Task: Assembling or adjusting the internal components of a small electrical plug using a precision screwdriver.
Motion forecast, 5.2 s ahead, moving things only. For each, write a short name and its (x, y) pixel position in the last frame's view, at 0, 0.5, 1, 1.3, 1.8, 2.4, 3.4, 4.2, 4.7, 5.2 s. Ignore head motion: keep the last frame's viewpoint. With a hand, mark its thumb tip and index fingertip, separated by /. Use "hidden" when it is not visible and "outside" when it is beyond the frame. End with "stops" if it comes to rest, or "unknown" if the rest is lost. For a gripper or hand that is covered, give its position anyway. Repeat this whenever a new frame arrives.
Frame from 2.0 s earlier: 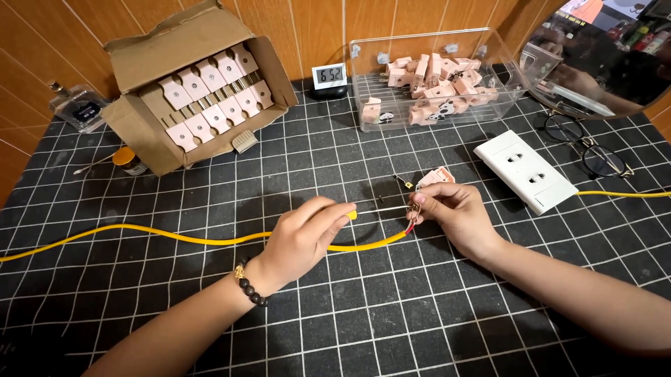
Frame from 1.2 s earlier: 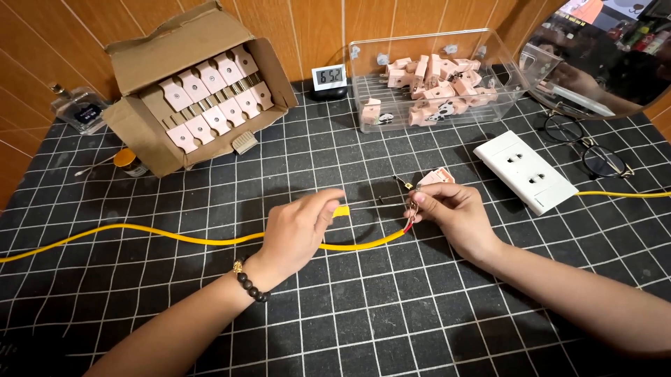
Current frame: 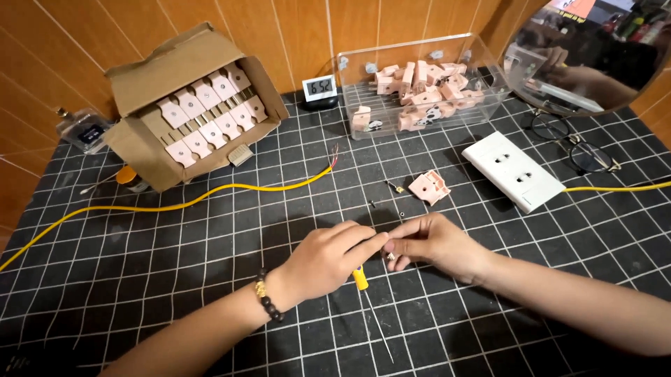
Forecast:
yellow and blue screwdriver: (362, 285) (358, 266) (351, 271) (351, 274) (356, 277) (355, 225) (360, 215) (366, 215) stops
pink plug base half: (421, 188) (426, 182) (408, 208) (391, 242) (393, 242) (409, 212) (422, 189) (418, 195) stops
metal plug prong with brass terminal: (390, 254) (387, 238) (383, 232) (380, 233) (387, 237) (400, 207) (411, 186) stops
left hand: (368, 244)/(383, 237) (373, 240)/(378, 229) (367, 235)/(373, 227) (368, 237)/(375, 230) (367, 240)/(374, 235) (369, 233)/(365, 204) (359, 219)/(362, 211) (365, 225)/(365, 212) (370, 230)/(367, 204) (365, 224)/(373, 211)
right hand: (383, 248)/(378, 248) (421, 194)/(428, 166) (418, 194)/(390, 204) (394, 256)/(390, 264) (380, 250)/(393, 266) (396, 218)/(405, 229) (412, 193)/(417, 211) (410, 199)/(416, 208) (408, 201)/(411, 205) (409, 200)/(411, 203)

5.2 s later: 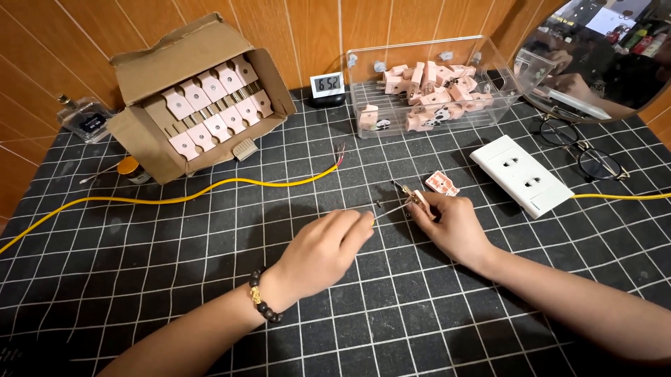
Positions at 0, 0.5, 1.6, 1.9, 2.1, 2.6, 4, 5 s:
yellow and blue screwdriver: (370, 220) (348, 194) (340, 273) (348, 280) (350, 281) (345, 234) (356, 213) (367, 225)
pink plug base half: (420, 202) (433, 187) (399, 233) (397, 247) (397, 248) (403, 223) (426, 197) (420, 203)
metal plug prong with brass terminal: (410, 195) (433, 170) (390, 216) (388, 236) (388, 236) (395, 212) (418, 188) (413, 192)
metal plug prong with brass terminal: (399, 186) (399, 186) (383, 237) (386, 247) (385, 247) (388, 216) (415, 192) (408, 195)
left hand: (369, 231)/(378, 217) (348, 199)/(348, 187) (367, 237)/(382, 230) (372, 248)/(384, 243) (370, 248)/(380, 247) (368, 236)/(368, 218) (347, 207)/(351, 215) (367, 233)/(371, 234)
right hand: (413, 207)/(414, 210) (429, 175)/(411, 184) (398, 221)/(392, 249) (391, 238)/(390, 265) (389, 245)/(392, 269) (399, 224)/(400, 246) (414, 198)/(411, 214) (409, 207)/(410, 223)

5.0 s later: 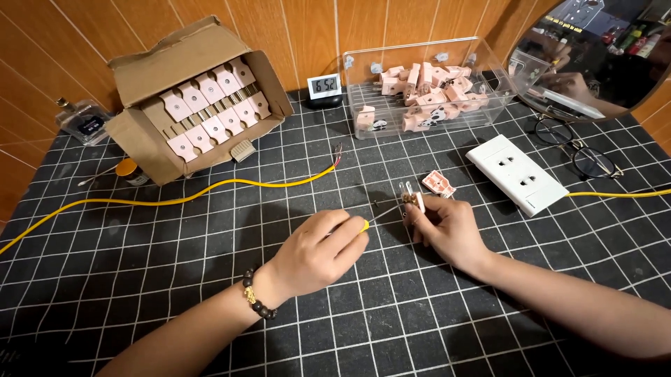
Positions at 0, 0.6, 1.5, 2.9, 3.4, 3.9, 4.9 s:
yellow and blue screwdriver: (364, 225) (361, 221) (331, 201) stops
pink plug base half: (416, 203) (423, 194) (419, 203) (406, 225) (390, 242) (386, 251) (427, 204)
pink plug cover half: (438, 184) (438, 184) (401, 205) (373, 246) (376, 254) (377, 253) (423, 204)
metal plug prong with brass terminal: (410, 193) (415, 186) (418, 188) (409, 208) (392, 223) (406, 208) (432, 182)
metal plug prong with brass terminal: (405, 196) (411, 189) (407, 191) (398, 210) (380, 222) (394, 208) (419, 182)
left hand: (364, 234)/(369, 234) (357, 228)/(369, 225) (371, 238)/(378, 209) (382, 265)/(385, 225) (391, 279)/(372, 245) (394, 278)/(376, 248) (385, 261)/(380, 214)
right hand: (406, 207)/(407, 223) (412, 199)/(413, 215) (411, 202)/(398, 213) (403, 219)/(382, 226) (396, 237)/(375, 236) (393, 249)/(367, 240) (422, 200)/(407, 200)

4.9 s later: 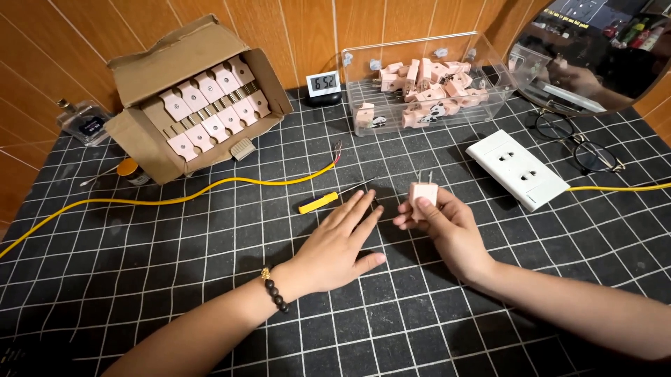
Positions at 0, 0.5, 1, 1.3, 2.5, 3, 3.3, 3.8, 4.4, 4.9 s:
pink plug base half: (426, 200) (427, 196) (398, 232) (418, 207) (387, 227) (385, 231) (358, 211) (370, 226) (383, 244) (386, 232)
pink plug cover half: (421, 200) (424, 196) (395, 232) (415, 207) (379, 227) (378, 231) (357, 214) (369, 229) (383, 247) (386, 234)
left hand: (384, 258)/(379, 211) (378, 258)/(381, 231) (347, 218)/(361, 211) (372, 244)/(373, 232) (373, 237)/(377, 235) (376, 232)/(371, 218) (358, 215)/(356, 205) (373, 234)/(368, 216) (383, 250)/(378, 231) (370, 227)/(365, 216)
right hand: (421, 196)/(406, 197) (425, 193)/(409, 192) (387, 237)/(374, 226) (414, 200)/(404, 210) (381, 247)/(376, 222) (382, 253)/(378, 222) (396, 233)/(388, 221) (404, 224)/(400, 223) (388, 235)/(382, 241) (387, 246)/(382, 232)

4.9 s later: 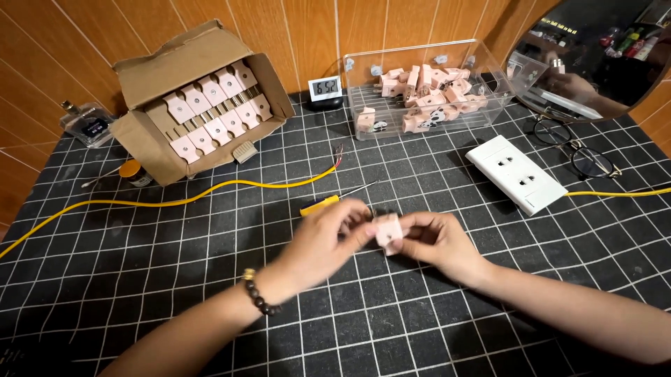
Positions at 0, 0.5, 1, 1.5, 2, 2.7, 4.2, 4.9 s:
yellow and blue screwdriver: (333, 199) (343, 192) (341, 211) (345, 229) (348, 231) (349, 225) (354, 228) (355, 227)
pink plug base half: (389, 232) (402, 205) (399, 207) (406, 200) (406, 201) (406, 202) stops
pink plug cover half: (389, 235) (402, 205) (397, 207) (404, 200) (400, 202) (399, 203) stops
left hand: (374, 228)/(368, 217) (323, 207)/(339, 186) (338, 218)/(335, 208) (347, 240)/(344, 223) (349, 238)/(346, 228) (350, 240)/(351, 221) (352, 237)/(353, 226) (355, 239)/(359, 225)
right hand: (390, 247)/(385, 233) (401, 214)/(398, 206) (395, 220)/(396, 210) (405, 215)/(406, 205) (400, 220)/(401, 206) (402, 218)/(406, 208) (402, 220)/(412, 217) (401, 219)/(411, 216)

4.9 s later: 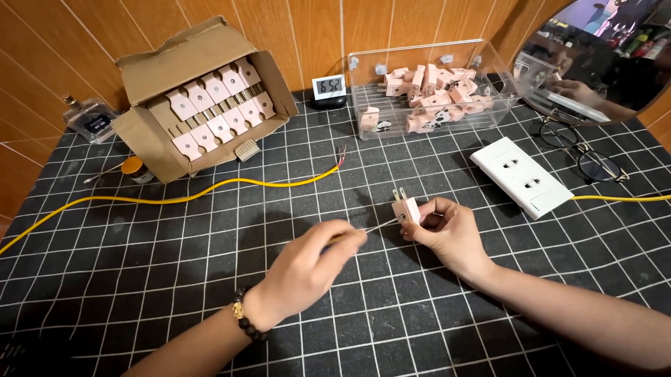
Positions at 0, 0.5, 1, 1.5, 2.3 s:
yellow and blue screwdriver: (358, 234) (355, 237) (352, 249) (357, 238) (362, 243)
pink plug base half: (410, 212) (410, 211) (417, 213) (432, 181) (421, 196)
pink plug cover half: (404, 213) (403, 213) (411, 213) (429, 182) (416, 197)
metal plug prong with brass terminal: (404, 194) (403, 193) (419, 178) (437, 161) hidden
metal plug prong with brass terminal: (396, 196) (396, 195) (410, 179) (425, 161) hidden
small dark screw: (403, 217) (403, 217) (416, 202) (431, 186) (416, 203)
left hand: (357, 246)/(362, 232) (356, 248)/(355, 229) (352, 237)/(354, 267) (360, 253)/(368, 224) (357, 246)/(371, 253)
right hand: (404, 224)/(414, 222) (404, 223)/(413, 221) (412, 230)/(424, 219) (428, 204)/(425, 183) (417, 220)/(419, 193)

